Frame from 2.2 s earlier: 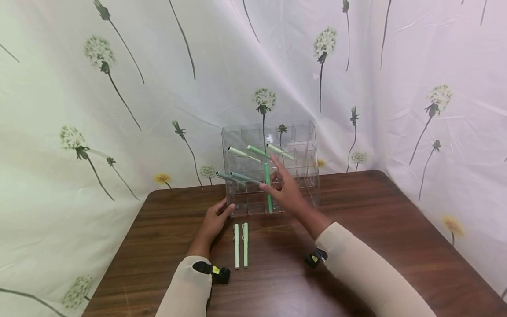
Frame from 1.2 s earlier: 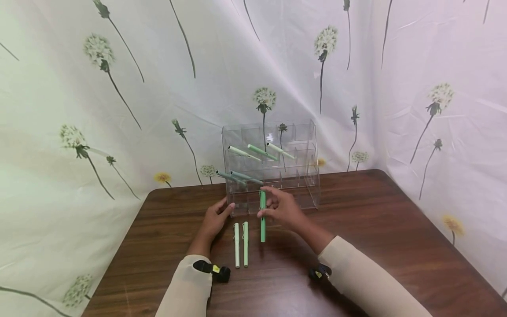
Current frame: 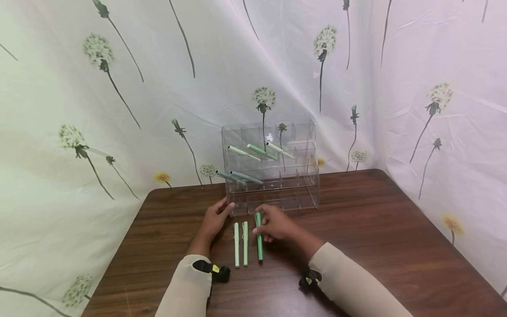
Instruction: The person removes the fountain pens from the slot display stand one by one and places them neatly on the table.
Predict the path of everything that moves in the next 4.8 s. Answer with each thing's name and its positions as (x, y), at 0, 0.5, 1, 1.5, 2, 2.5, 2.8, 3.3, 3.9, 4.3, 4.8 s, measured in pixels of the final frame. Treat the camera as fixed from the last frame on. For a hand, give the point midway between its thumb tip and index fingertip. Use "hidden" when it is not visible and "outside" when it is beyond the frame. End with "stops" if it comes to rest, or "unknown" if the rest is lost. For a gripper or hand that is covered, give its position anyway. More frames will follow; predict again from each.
bright green fountain pen: (260, 237) (255, 241) stops
right hand: (244, 220) (240, 225) (239, 227) (238, 228) (238, 229) (239, 227) (238, 227) (239, 227) stops

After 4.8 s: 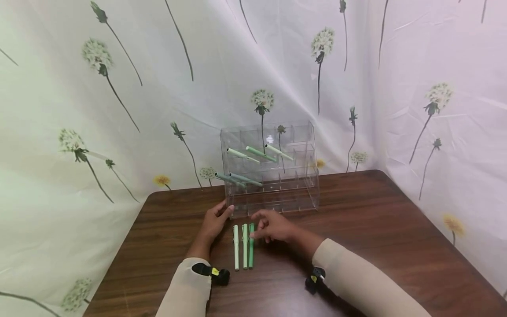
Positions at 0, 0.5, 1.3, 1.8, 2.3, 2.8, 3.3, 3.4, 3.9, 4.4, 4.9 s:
right hand: (241, 226) (243, 216) (241, 195) (240, 180) (235, 178) (232, 179) (230, 178) (230, 178) (230, 177) (231, 174) (232, 170)

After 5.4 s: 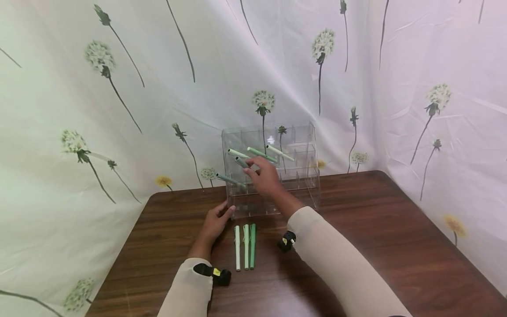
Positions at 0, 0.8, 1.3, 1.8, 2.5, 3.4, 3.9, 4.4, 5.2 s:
blue-grey fountain pen: (248, 169) (252, 191) (257, 214) (266, 233) (265, 238) (261, 243) stops
right hand: (234, 165) (240, 186) (245, 209) (254, 211) (253, 222) (247, 229) stops

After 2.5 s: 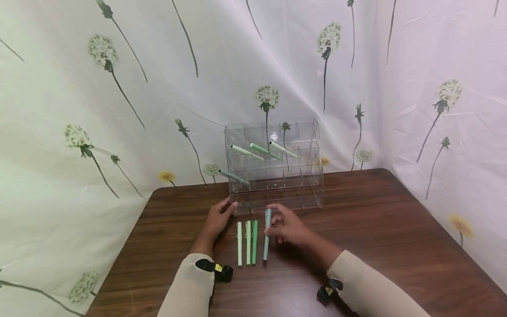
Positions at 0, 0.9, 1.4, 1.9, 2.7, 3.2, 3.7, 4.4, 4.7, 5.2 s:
right hand: (255, 219) (249, 226) (249, 227) (249, 227) (249, 227) (252, 226) (255, 220) (250, 208) (244, 201) (235, 187)

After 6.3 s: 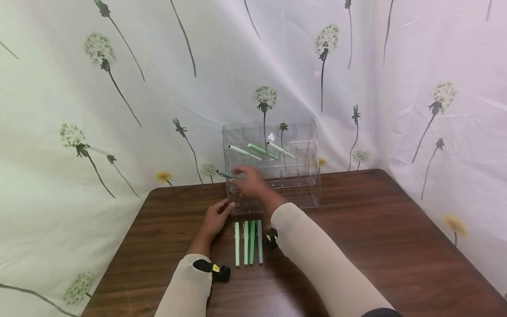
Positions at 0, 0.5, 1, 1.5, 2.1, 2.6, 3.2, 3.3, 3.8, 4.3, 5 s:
grey-green fountain pen: (231, 177) (231, 177) (231, 177) (232, 173) (230, 170) (237, 181) (256, 199) (259, 202) (266, 215) (268, 227) (269, 236)
right hand: (221, 176) (218, 177) (218, 177) (218, 173) (215, 168) (223, 179) (243, 181) (245, 183) (252, 199) (253, 213) (253, 221)

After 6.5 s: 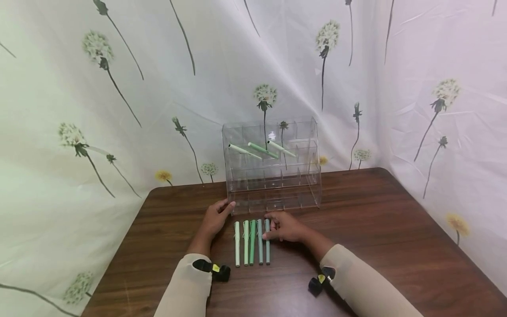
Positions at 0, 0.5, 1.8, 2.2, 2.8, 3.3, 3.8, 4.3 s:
right hand: (253, 225) (254, 225) (261, 225) (266, 222) (271, 201) (272, 178) (273, 156) (273, 147)

